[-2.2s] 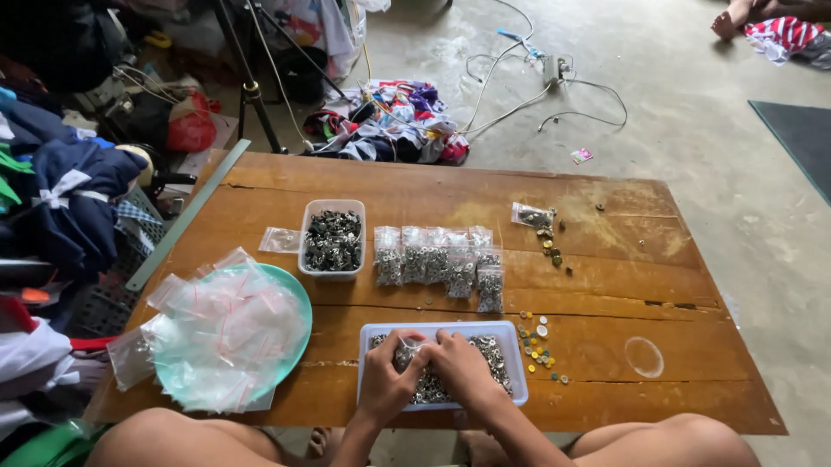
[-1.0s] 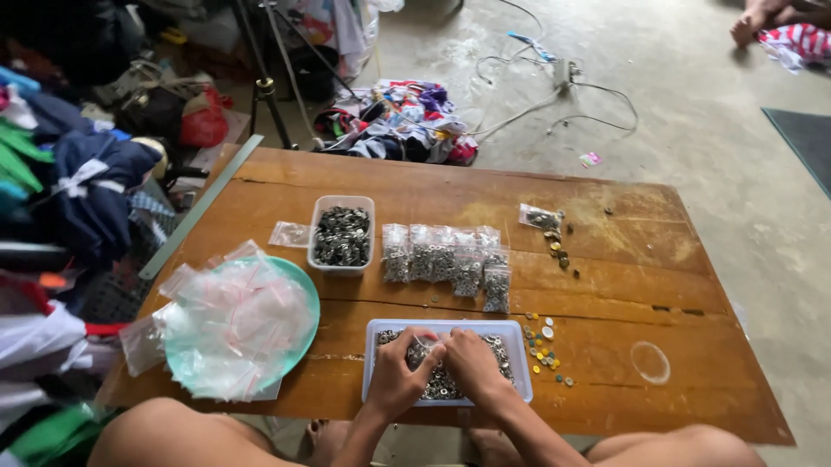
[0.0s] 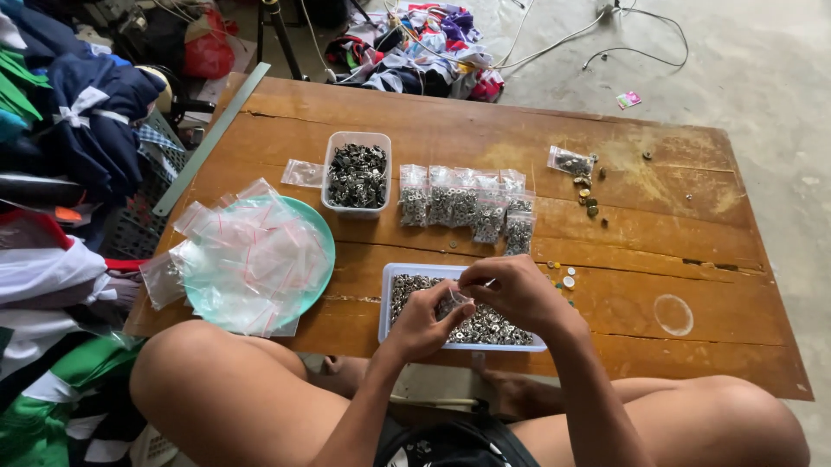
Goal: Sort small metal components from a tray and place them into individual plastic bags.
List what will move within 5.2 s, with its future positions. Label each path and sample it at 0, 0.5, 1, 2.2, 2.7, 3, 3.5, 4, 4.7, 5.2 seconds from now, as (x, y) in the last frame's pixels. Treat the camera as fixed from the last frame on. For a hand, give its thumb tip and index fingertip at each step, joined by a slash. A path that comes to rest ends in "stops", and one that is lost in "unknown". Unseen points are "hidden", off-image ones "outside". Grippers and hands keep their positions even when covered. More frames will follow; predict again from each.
small zip bag of metal parts: (452, 304) (451, 305) (446, 296) (427, 289) (433, 293) (449, 304) (450, 304) (434, 292) (433, 286) (438, 293)
left hand: (475, 304)/(469, 301) (476, 312)/(471, 298) (471, 301)/(466, 287) (453, 287)/(444, 278) (452, 287)/(446, 280) (468, 305)/(460, 293) (475, 308)/(460, 300) (451, 303)/(444, 269) (458, 293)/(442, 281) (460, 292)/(449, 291)
right hand: (472, 293)/(461, 287) (475, 287)/(463, 285) (478, 274)/(470, 269) (457, 297)/(451, 295) (485, 280)/(469, 269) (486, 287)/(461, 276) (470, 292)/(456, 291) (479, 302)/(475, 291) (480, 302)/(474, 293) (487, 285)/(475, 278)

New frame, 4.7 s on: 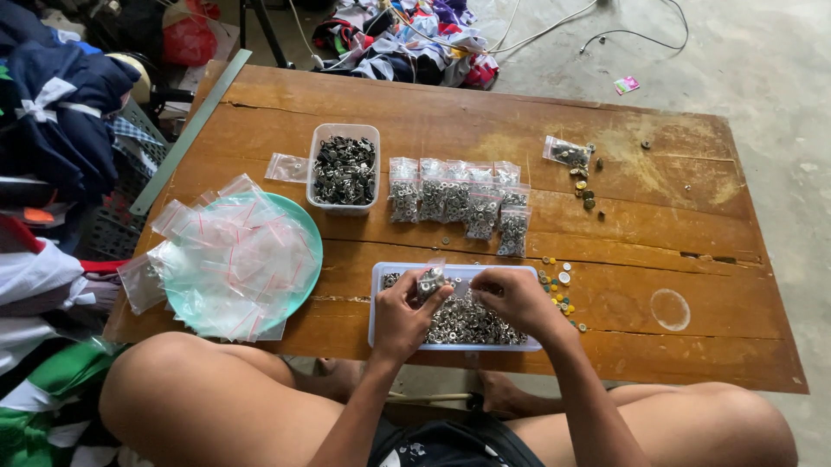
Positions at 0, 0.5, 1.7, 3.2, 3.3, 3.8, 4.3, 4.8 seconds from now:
small zip bag of metal parts: (428, 283) (433, 290) (449, 306) (429, 288) (426, 288) (434, 296) (442, 303) (446, 309)
left hand: (453, 290)/(438, 278) (455, 289)/(445, 287) (477, 301)/(462, 304) (457, 289)/(446, 282) (458, 288)/(441, 272) (463, 297)/(448, 291) (468, 312)/(455, 302) (460, 322)/(461, 309)
right hand: (476, 297)/(470, 289) (483, 281)/(471, 274) (467, 293)/(453, 291) (476, 306)/(467, 285) (455, 316)/(448, 296) (478, 299)/(465, 293) (471, 290)/(448, 280) (467, 306)/(454, 303)

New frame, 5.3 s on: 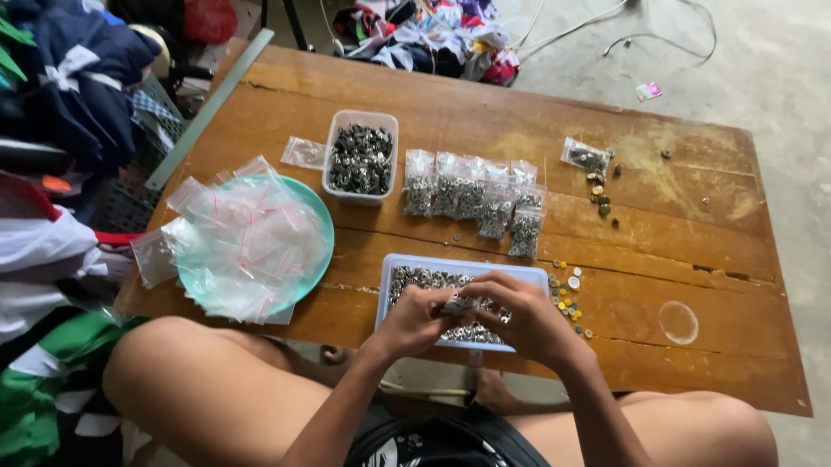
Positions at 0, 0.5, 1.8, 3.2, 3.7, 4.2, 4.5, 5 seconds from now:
left hand: (471, 321)/(475, 306) (471, 328)/(470, 315) (475, 321)/(469, 314) (467, 312)/(468, 302) (469, 301)/(470, 301) (465, 305)/(465, 304) (466, 303)/(468, 304) (464, 295)/(475, 300)
right hand: (472, 312)/(459, 292) (470, 306)/(462, 287) (472, 311)/(468, 289) (469, 307)/(464, 286) (482, 298)/(475, 290) (478, 302)/(471, 300) (483, 297)/(476, 290) (480, 300)/(478, 299)

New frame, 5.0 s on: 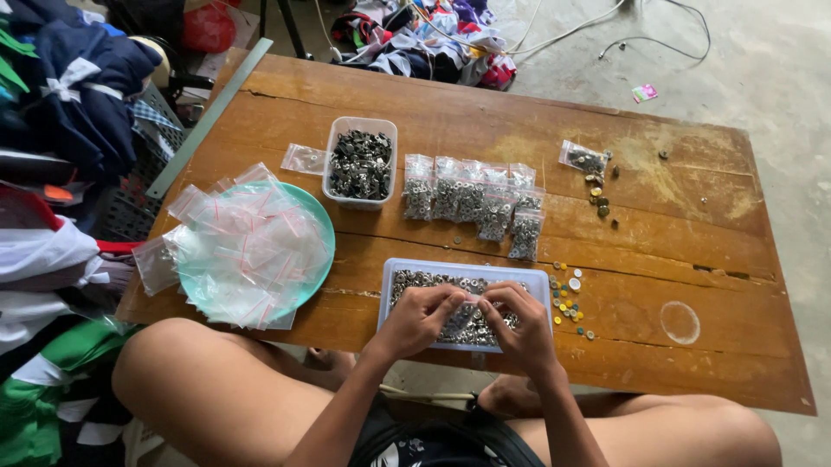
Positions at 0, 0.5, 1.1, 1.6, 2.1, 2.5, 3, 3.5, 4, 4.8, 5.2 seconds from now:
small zip bag of metal parts: (465, 313) (487, 258) (473, 214) (469, 208) (470, 206) (465, 212) stops
clear zip bag with red seal: hidden hidden hidden hidden hidden hidden hidden hidden (367, 253) (287, 235) (346, 234)
left hand: (464, 297)/(475, 302) (442, 284)/(449, 257) (455, 293)/(462, 293) (461, 297)/(466, 294) (462, 296)/(467, 295) (456, 291)/(461, 273) (299, 234)/(295, 221) (294, 227)/(268, 200) (384, 261)/(373, 216) (298, 237)/(279, 206) (361, 246)/(348, 203)
right hand: (480, 302)/(478, 302) (512, 258)/(505, 251) (482, 205)/(482, 194) (458, 233)/(451, 226) (464, 235)/(461, 222) (473, 277)/(470, 266) (464, 304)/(459, 299) stops

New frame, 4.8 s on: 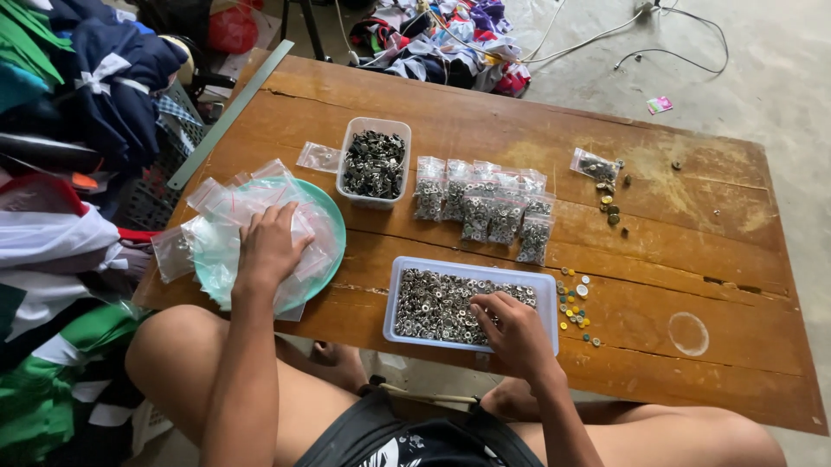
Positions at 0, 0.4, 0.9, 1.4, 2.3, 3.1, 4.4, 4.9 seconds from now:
clear zip bag with red seal: (301, 233) (360, 234) (464, 302) (471, 295) stops
left hand: (312, 236)/(294, 204) (373, 246)/(363, 204) (478, 317)/(483, 276) (477, 321)/(490, 274) (466, 307)/(464, 311) (473, 311)/(467, 303) (457, 286)/(457, 264) (486, 327)/(486, 285)
right hand: (472, 309)/(467, 304) (473, 308)/(466, 302) (478, 301)/(468, 295) (486, 298)/(483, 300) (467, 314)/(471, 313) (478, 310)/(480, 309) (493, 309)/(487, 301) (484, 304)/(485, 308)

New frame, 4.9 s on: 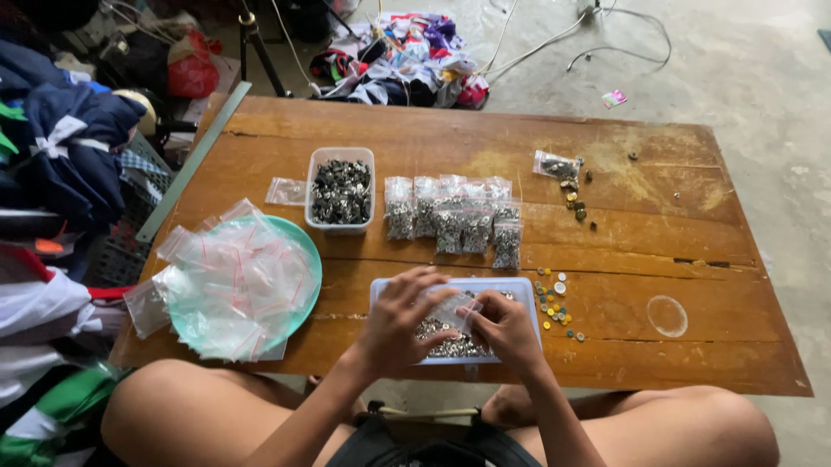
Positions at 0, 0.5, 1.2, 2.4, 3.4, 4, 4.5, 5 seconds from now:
clear zip bag with red seal: (451, 309) (453, 329) (437, 308) (444, 307) (443, 303) (407, 273) (416, 280) (415, 279)
left hand: (462, 334)/(458, 293) (468, 348)/(464, 313) (456, 328)/(449, 282) (456, 325)/(451, 290) (455, 321)/(450, 286) (423, 273)/(421, 251) (442, 295)/(427, 260) (435, 287)/(432, 258)
right hand: (462, 312)/(463, 315) (458, 319)/(460, 326) (448, 328)/(447, 314) (476, 294)/(467, 286) (467, 294)/(458, 286) (424, 329)/(417, 301) (463, 317)/(448, 304) (444, 313)/(453, 294)

